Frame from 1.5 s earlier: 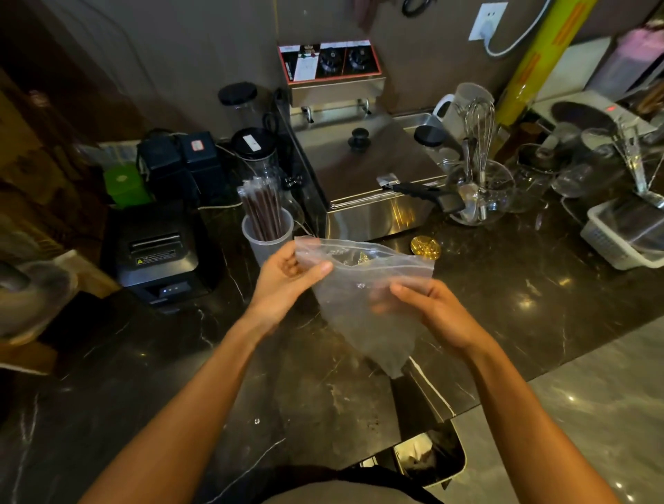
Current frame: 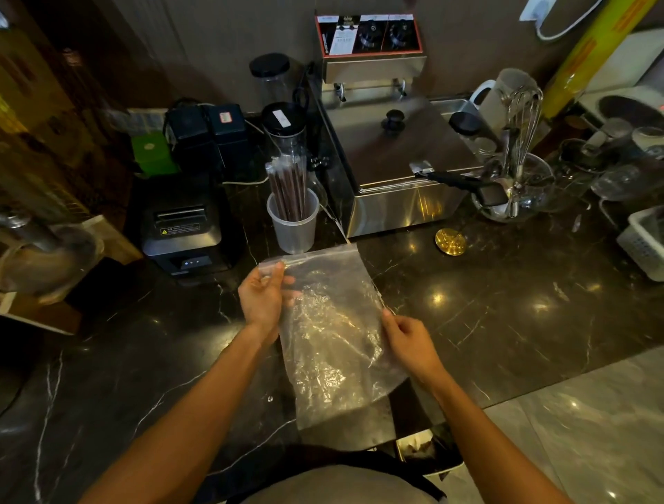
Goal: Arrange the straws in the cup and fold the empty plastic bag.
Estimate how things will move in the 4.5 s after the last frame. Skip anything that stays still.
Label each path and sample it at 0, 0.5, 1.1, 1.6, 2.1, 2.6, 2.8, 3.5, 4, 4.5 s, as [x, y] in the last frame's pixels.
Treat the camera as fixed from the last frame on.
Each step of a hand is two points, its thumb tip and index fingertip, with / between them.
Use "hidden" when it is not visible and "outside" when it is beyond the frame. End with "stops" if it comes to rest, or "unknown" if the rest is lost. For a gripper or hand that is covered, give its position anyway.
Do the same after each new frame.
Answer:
clear plastic zip bag: [332, 335] [340, 321] [350, 329] [343, 315] [359, 313] [347, 340] [356, 344] [357, 308] [361, 311] [361, 329]
left hand: [281, 267]/[284, 272] [287, 263]/[294, 271] [317, 302]/[317, 307] [322, 313]/[297, 259] [317, 296]/[320, 287] [329, 283]/[335, 289] [337, 285]/[343, 285] [338, 305]/[341, 289] [336, 303]/[343, 287] [324, 306]/[339, 300]
right hand: [382, 314]/[379, 342] [394, 314]/[393, 339] [396, 311]/[384, 328] [386, 318]/[396, 283] [397, 309]/[400, 313] [385, 319]/[380, 315] [377, 314]/[375, 322] [387, 301]/[382, 309] [389, 308]/[381, 301] [390, 316]/[383, 308]

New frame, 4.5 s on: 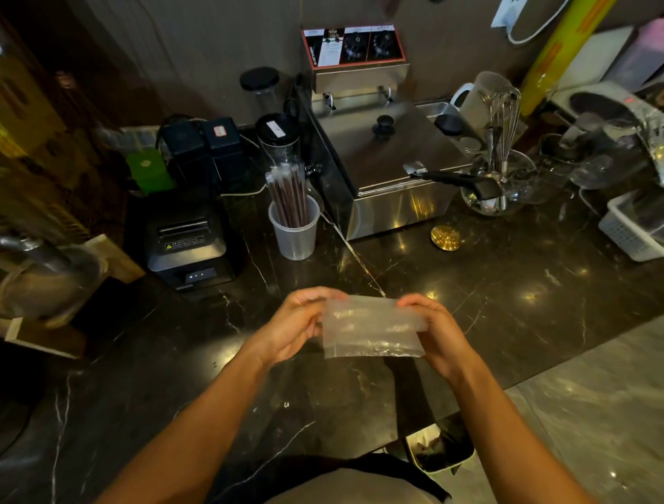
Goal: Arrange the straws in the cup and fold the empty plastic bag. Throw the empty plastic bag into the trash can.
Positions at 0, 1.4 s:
clear plastic zip bag: [373, 326] [534, 416]
left hand: [335, 307]/[350, 300] [511, 408]/[512, 383]
right hand: [399, 311]/[393, 304] [559, 435]/[566, 444]

